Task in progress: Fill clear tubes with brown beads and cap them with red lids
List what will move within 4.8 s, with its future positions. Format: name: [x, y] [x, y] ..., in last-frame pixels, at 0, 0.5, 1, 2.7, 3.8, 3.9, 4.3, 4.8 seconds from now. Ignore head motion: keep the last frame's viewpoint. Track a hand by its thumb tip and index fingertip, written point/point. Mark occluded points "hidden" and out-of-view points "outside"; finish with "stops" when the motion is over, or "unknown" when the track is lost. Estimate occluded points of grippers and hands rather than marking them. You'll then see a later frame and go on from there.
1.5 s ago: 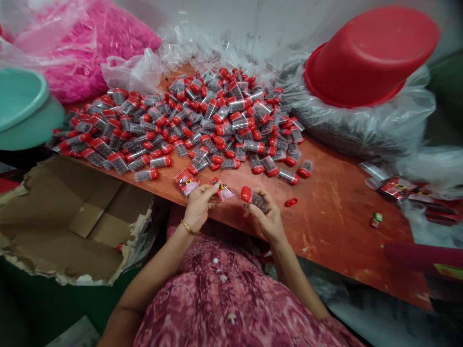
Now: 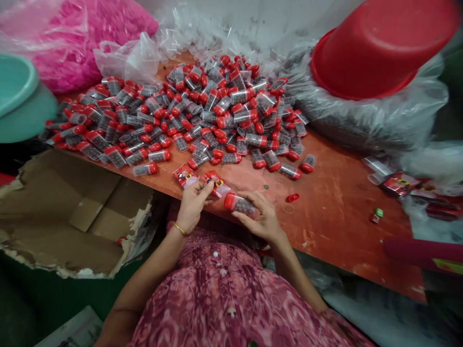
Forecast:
clear bead tube with red lid: [239, 203] [237, 201] [229, 194] [204, 188] [118, 240] [114, 242] [110, 246] [110, 246]
red printed label sleeve: [216, 184] [219, 190] [213, 182] [199, 183] [118, 239] [114, 242] [110, 246] [110, 246]
clear bead tube with red lid: [272, 160] [272, 160] [272, 160] [272, 160] [269, 159] [265, 164] [247, 185] [247, 186]
left hand: [218, 182]/[211, 190] [221, 188]/[217, 193] [227, 188]/[220, 185] [212, 188]/[216, 186] unknown
right hand: [233, 212]/[236, 196] [232, 210]/[234, 194] [224, 201]/[227, 187] [213, 194]/[209, 192] [271, 166]/[275, 156] [270, 170]/[269, 160] [255, 181]/[249, 173] [247, 189]/[250, 184]

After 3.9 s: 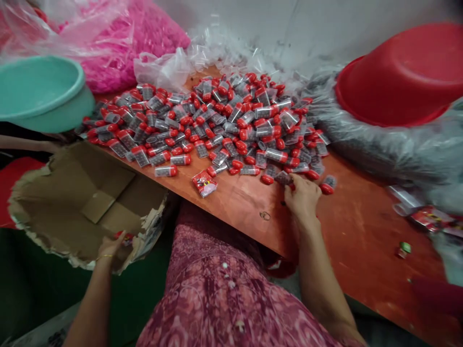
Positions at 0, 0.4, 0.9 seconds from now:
clear bead tube with red lid: [284, 178] [264, 198] [263, 198]
left hand: [126, 229]/[119, 235] [205, 184]/[198, 180] [207, 180]/[201, 174]
right hand: [288, 186]/[288, 175] [273, 195]/[267, 186] [263, 201]/[266, 197]

